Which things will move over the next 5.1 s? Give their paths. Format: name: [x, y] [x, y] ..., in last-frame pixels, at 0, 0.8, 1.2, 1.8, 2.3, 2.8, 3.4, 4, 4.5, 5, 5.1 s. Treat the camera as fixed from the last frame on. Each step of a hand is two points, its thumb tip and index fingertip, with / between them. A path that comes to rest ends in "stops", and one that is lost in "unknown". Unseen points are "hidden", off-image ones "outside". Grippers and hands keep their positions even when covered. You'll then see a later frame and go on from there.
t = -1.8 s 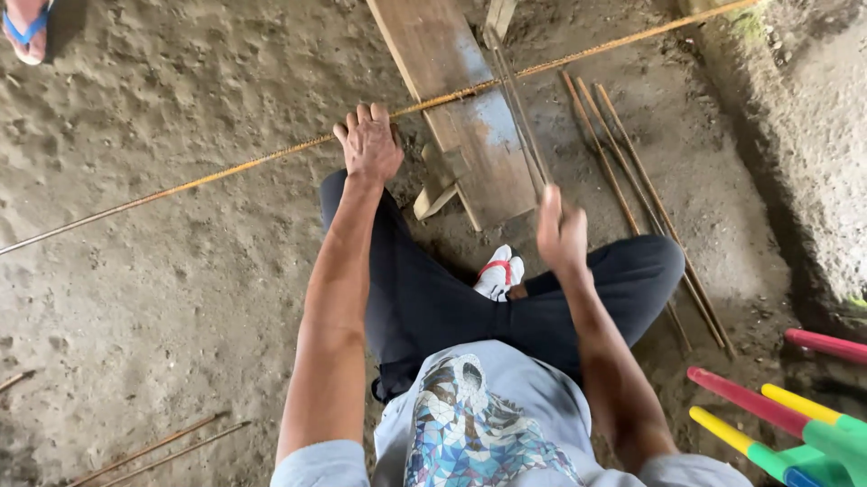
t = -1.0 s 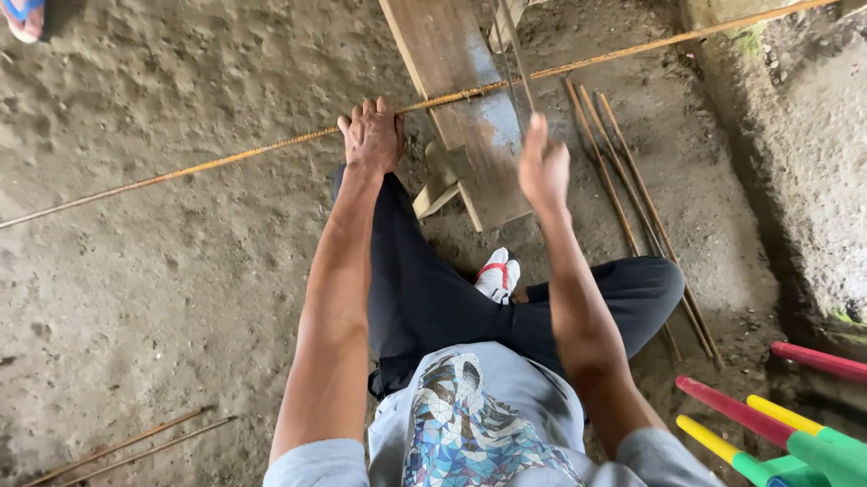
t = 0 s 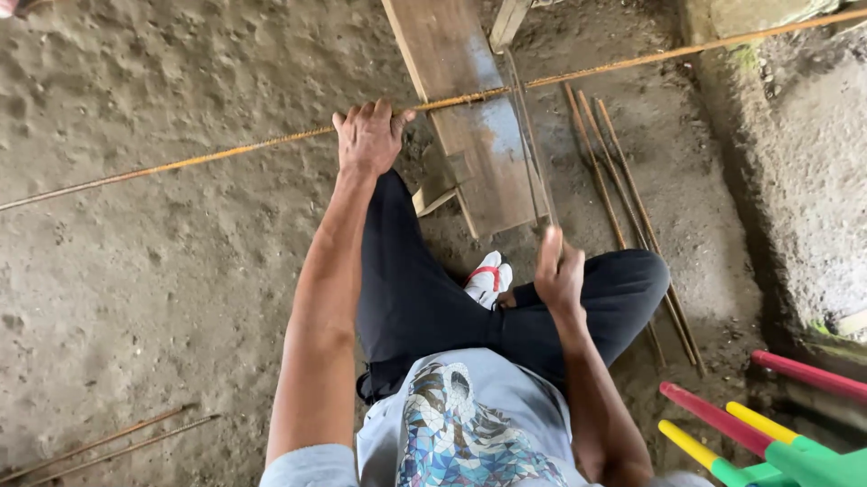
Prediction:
metal hacksaw: [530, 146] [526, 104] [530, 124] [532, 118] [521, 70] [518, 44] [522, 46] [519, 46] [529, 96] [531, 136] [528, 106]
right hand: [552, 222]/[538, 257] [545, 189]/[533, 199] [546, 210]/[540, 241] [546, 197]/[542, 210] [541, 146]/[531, 185] [529, 107]/[522, 142] [536, 115]/[532, 101] [537, 109]/[522, 149] [559, 184]/[550, 185] [552, 224]/[555, 237] [548, 195]/[547, 192]

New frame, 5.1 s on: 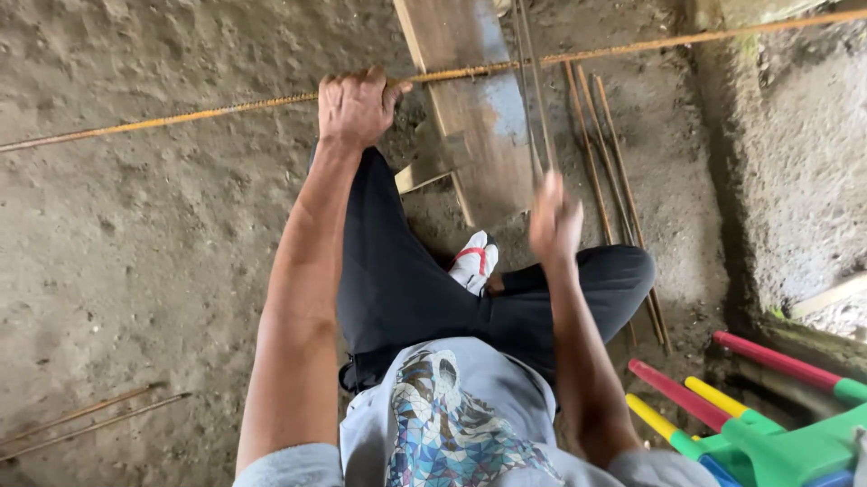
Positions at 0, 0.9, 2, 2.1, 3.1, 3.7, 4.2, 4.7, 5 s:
metal hacksaw: [532, 89] [529, 32] [531, 50] [529, 32] [535, 99] [537, 90] [537, 107] [535, 63] [533, 62]
right hand: [546, 187]/[545, 184] [546, 113]/[521, 141] [547, 108]/[525, 126] [544, 102]/[544, 84] [559, 197]/[561, 180] [550, 188]/[554, 173] [554, 198]/[545, 224] [544, 167]/[558, 142] [552, 160]/[546, 144]

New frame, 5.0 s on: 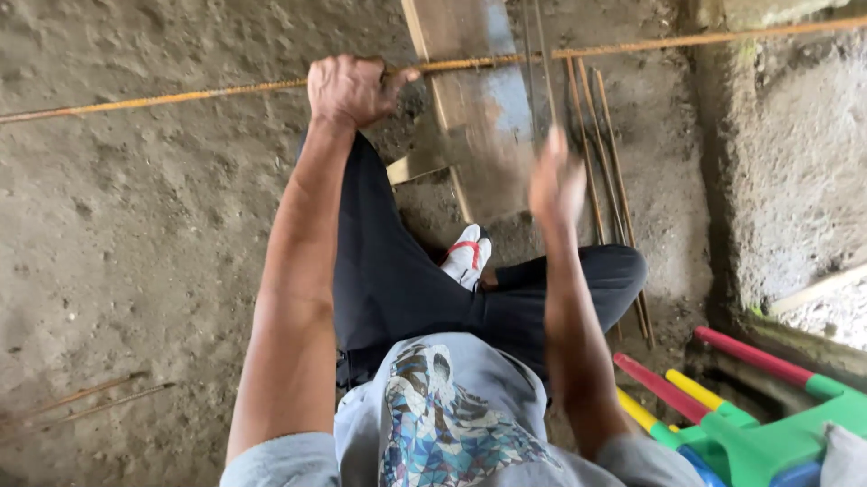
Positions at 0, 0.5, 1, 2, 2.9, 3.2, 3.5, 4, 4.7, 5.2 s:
metal hacksaw: [538, 60] [543, 24] [545, 101] [559, 25] [537, 106] [547, 30] [546, 100] [541, 40] [545, 59] [550, 26]
left hand: [413, 73]/[370, 95] [411, 76]/[376, 89] [413, 74]/[370, 87] [412, 73]/[364, 97] [386, 51]/[366, 76] [380, 47]/[366, 82] [379, 46]/[367, 81] stops
right hand: [553, 161]/[547, 145] [569, 96]/[531, 115] [562, 200]/[539, 232] [559, 96]/[538, 133] [564, 217]/[560, 224] [543, 109]/[542, 139] [557, 202]/[540, 208] [550, 132]/[565, 112] [573, 146]/[573, 142] [570, 96]/[560, 116]

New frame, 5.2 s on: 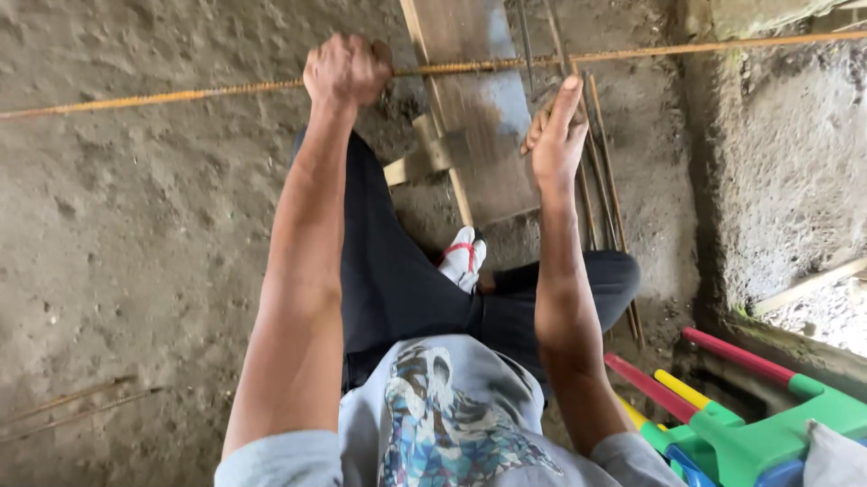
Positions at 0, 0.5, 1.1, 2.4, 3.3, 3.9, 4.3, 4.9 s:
metal hacksaw: [543, 37] [537, 67] [541, 73] [535, 69] [541, 79] [540, 54] [538, 46] [540, 40]
left hand: [374, 46]/[362, 81] [375, 42]/[363, 74] [378, 44]/[366, 45] [373, 47]/[362, 70] [375, 42]/[361, 82] [377, 43]/[360, 72] [373, 47]/[357, 84] [375, 54]/[365, 81]
right hand: [563, 105]/[553, 125] [551, 156]/[548, 141] [552, 146]/[559, 128] [565, 121]/[547, 155] [568, 175]/[567, 156] [539, 147]/[560, 121] [559, 112]/[558, 121] [561, 94]/[539, 136]

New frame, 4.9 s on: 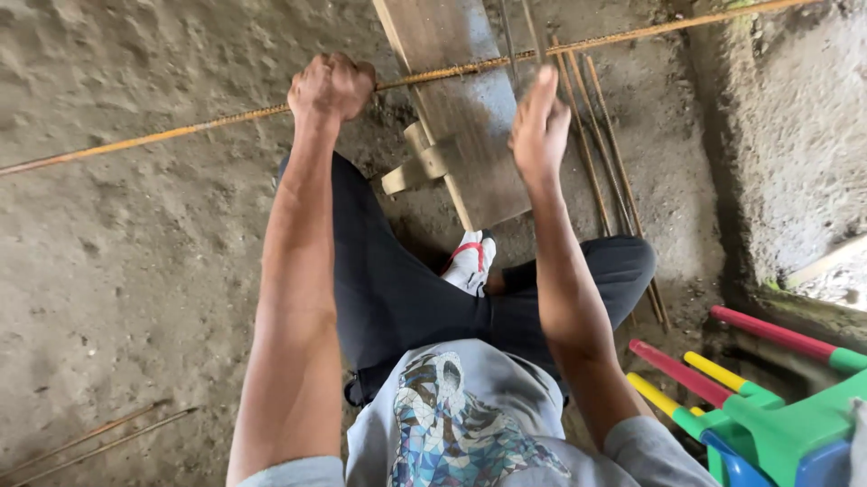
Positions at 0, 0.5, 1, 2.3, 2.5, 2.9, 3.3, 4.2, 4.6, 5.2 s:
metal hacksaw: [523, 32] [533, 87] [529, 118] [525, 115] [522, 51] [524, 116] [514, 62] [534, 108] [529, 89] [513, 70]
left hand: [356, 66]/[350, 94] [361, 70]/[353, 97] [356, 62]/[346, 89] [355, 63]/[349, 72] [357, 66]/[345, 88] [343, 76]/[346, 76] [350, 74]/[341, 88] [360, 67]/[348, 94] [347, 72]/[343, 73] [352, 70]/[344, 77]
right hand: [550, 87]/[532, 131] [555, 178]/[555, 167] [567, 215]/[555, 249] [565, 219]/[548, 240] [540, 113]/[521, 147] [565, 224]/[561, 258] [537, 146]/[533, 128] [559, 205]/[556, 226] [565, 198]/[552, 200] [556, 171]/[542, 162]

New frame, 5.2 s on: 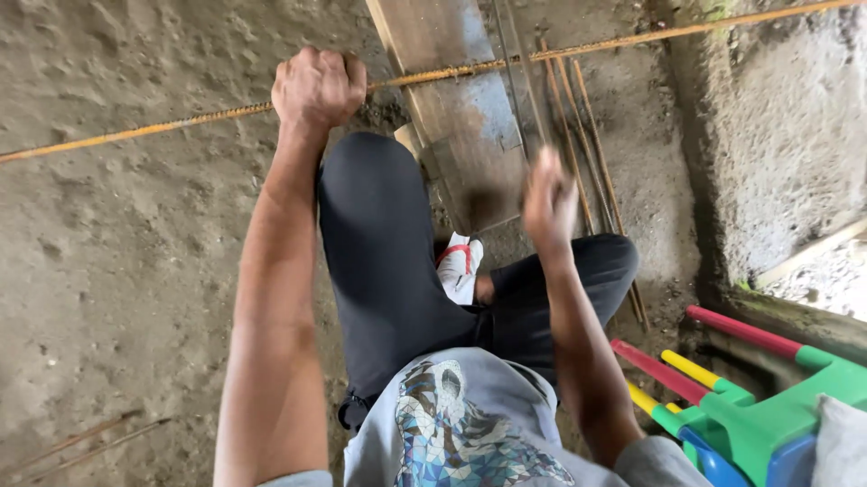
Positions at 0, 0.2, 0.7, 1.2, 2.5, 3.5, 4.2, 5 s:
metal hacksaw: [519, 73] [537, 126] [535, 107] [525, 59] [525, 70] [527, 66] [537, 39] [533, 67]
right hand: [557, 176]/[544, 166] [576, 223]/[558, 247] [559, 210]/[557, 210] [554, 120]/[528, 133] [560, 138]/[537, 158] [568, 126]/[537, 143] [551, 87]/[530, 129] [555, 158]/[530, 193]

